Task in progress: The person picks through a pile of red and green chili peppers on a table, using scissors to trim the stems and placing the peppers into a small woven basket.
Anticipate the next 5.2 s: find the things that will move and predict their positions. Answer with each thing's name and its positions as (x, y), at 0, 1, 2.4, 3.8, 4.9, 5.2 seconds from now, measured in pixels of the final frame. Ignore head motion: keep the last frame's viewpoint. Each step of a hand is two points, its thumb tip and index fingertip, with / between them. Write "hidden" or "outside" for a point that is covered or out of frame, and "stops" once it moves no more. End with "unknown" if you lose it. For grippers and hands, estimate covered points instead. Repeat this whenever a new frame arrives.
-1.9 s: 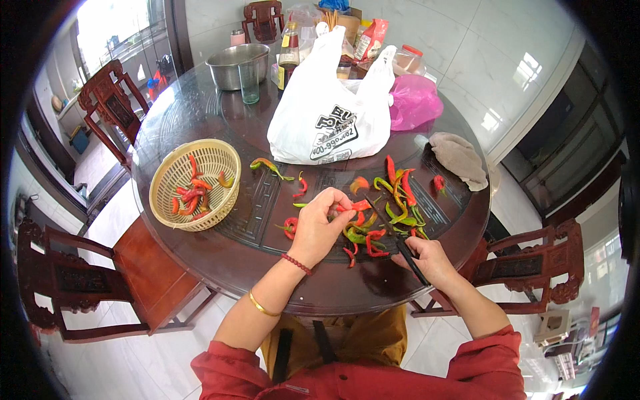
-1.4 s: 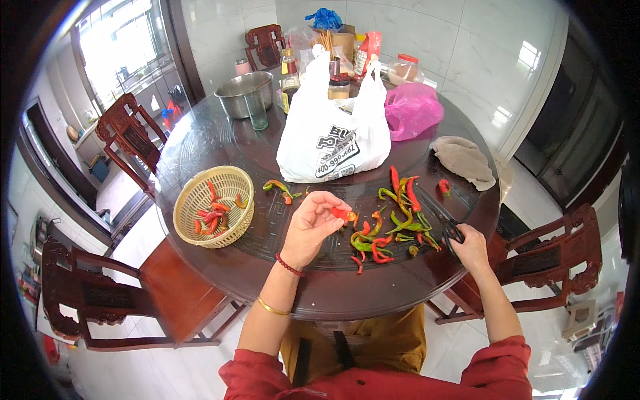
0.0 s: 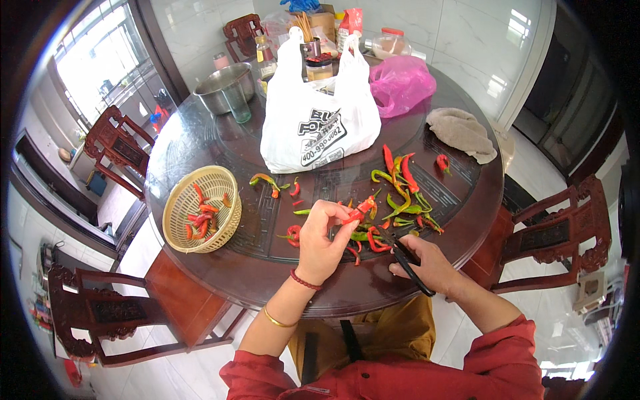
black scissors: (404, 257) (432, 227) (455, 216) (456, 217) (458, 220) (431, 233)
short red chili pepper: (362, 209) (330, 206) (294, 224) (244, 216) hidden hidden
yellow-green chili pepper: (382, 176) (382, 176) (382, 176) (382, 176) (381, 177) (372, 190)
left hand: (354, 224)/(345, 216) (327, 216)/(322, 200) (288, 232)/(285, 219) (244, 223)/(242, 215) (374, 204)/(378, 195) (353, 210)/(359, 198)
right hand: (388, 271)/(398, 250) (434, 235)/(440, 221) (455, 231)/(462, 209) (455, 230)/(461, 211) (447, 235)/(457, 215) (422, 251)/(431, 226)

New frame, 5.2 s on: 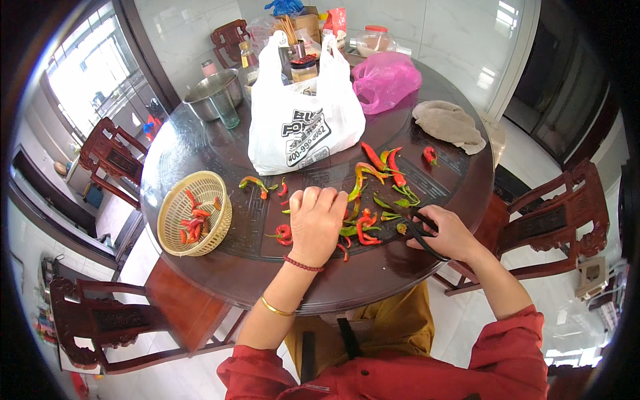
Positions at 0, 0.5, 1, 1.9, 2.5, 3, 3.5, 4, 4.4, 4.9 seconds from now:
black scissors: (418, 225) (403, 220) (418, 220) (429, 178) (432, 185) stops
yellow-green chili pepper: (357, 186) (353, 196) (350, 199) (346, 230) (353, 223) (361, 225) (322, 200) (235, 210) (185, 217) (185, 217)
curved green chili pepper: (252, 180) (252, 180) (252, 180) (252, 180) (252, 180) (252, 180) (252, 180) (252, 180) (262, 188) (325, 189)
left hand: (338, 206)/(343, 194) (340, 215)/(345, 200) (335, 204)/(340, 196) (350, 220)/(351, 214) (355, 225)/(357, 216) (358, 221)/(357, 213) (325, 202)/(330, 194) (194, 201)/(190, 188) (251, 183)/(249, 182) (324, 202)/(314, 195)
right hand: (411, 244)/(420, 218) (399, 236)/(413, 219) (414, 231)/(428, 222) (437, 187)/(441, 178) (372, 223)/(371, 226) (362, 211)/(366, 216) (371, 208)/(372, 205) (384, 230)/(383, 225) (367, 253)/(367, 248) (372, 234)/(373, 218)

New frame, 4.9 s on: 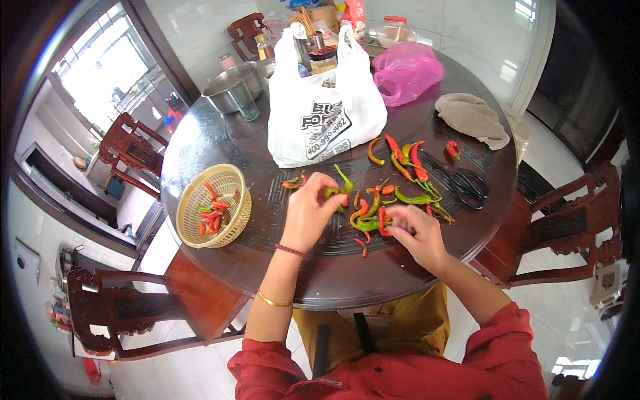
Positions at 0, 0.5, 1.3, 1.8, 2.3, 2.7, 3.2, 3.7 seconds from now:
curved green chili pepper: (343, 183) (354, 202) (359, 204) (363, 208) (345, 218) (311, 181) (258, 194) (218, 205)
left hand: (341, 197)/(331, 189) (339, 206)/(345, 196) (356, 214)/(356, 216) (358, 217)/(362, 215) (336, 204)/(353, 203) (297, 189)/(303, 181) (241, 185)/(243, 181) (314, 189)/(315, 177)
right hand: (389, 230)/(391, 214) (375, 203)/(375, 198) (384, 200)/(386, 195) (369, 210)/(365, 206) (394, 197)/(390, 189) (407, 191)/(404, 188) (429, 184)/(427, 180) (408, 177)/(407, 173)

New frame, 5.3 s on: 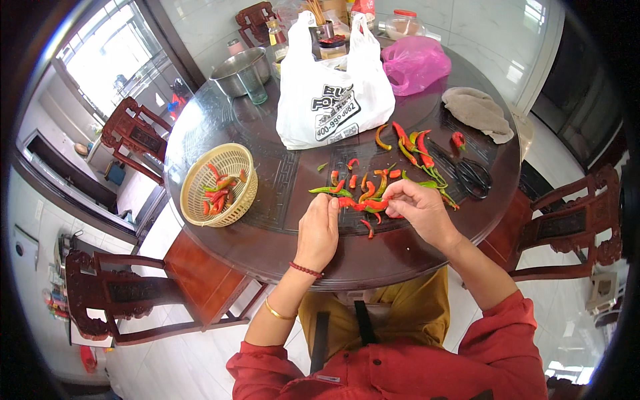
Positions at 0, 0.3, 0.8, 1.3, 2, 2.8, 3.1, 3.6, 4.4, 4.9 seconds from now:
black scissors: (465, 173) (465, 173) (465, 173) (465, 173) (465, 173) (465, 173) (465, 173) (465, 173) (457, 162) (464, 170)
curled red chili pepper: (362, 205) (362, 206) (328, 180) (331, 178) (327, 173) (321, 168) stops
long orange-yellow chili pepper: (379, 138) (379, 138) (379, 138) (380, 136) (342, 162) (352, 171) (351, 167) (373, 170) (362, 172) (362, 170)
left hand: (335, 200)/(331, 206) (334, 203)/(330, 215) (315, 169)/(307, 174) (325, 161)/(323, 161) (341, 167)/(350, 163) (348, 177)/(356, 176) (352, 179)/(357, 178) (359, 180)/(358, 169) (359, 183)/(364, 189) unknown
right hand: (391, 203)/(387, 199) (398, 200)/(395, 196) (389, 183)/(383, 173) (385, 152)/(390, 144) (384, 168)/(382, 163) (408, 163)/(406, 161) (399, 171)/(397, 164) (393, 169)/(391, 160) (463, 164)/(465, 156) (480, 185)/(483, 169)

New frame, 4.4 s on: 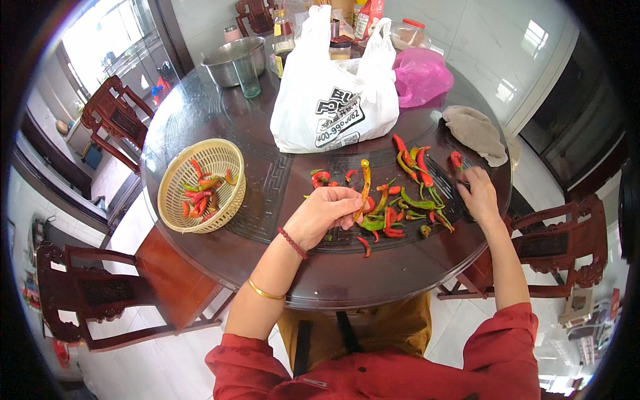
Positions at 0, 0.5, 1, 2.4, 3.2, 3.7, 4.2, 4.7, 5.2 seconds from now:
black scissors: (458, 184) (459, 190) (424, 216) (428, 231) (415, 230) (410, 227) (455, 187) stops
orange-yellow chili piece: hidden hidden hidden (343, 152) (343, 152) (343, 152) (343, 152) (353, 156) (367, 161)
right hand: (460, 185)/(463, 177) (472, 205)/(476, 190) (428, 244)/(437, 217) (426, 248)/(436, 236) (408, 250)/(424, 225) (406, 246)/(423, 229) (454, 198)/(462, 191) (448, 198)/(457, 190) (449, 197)/(457, 191)

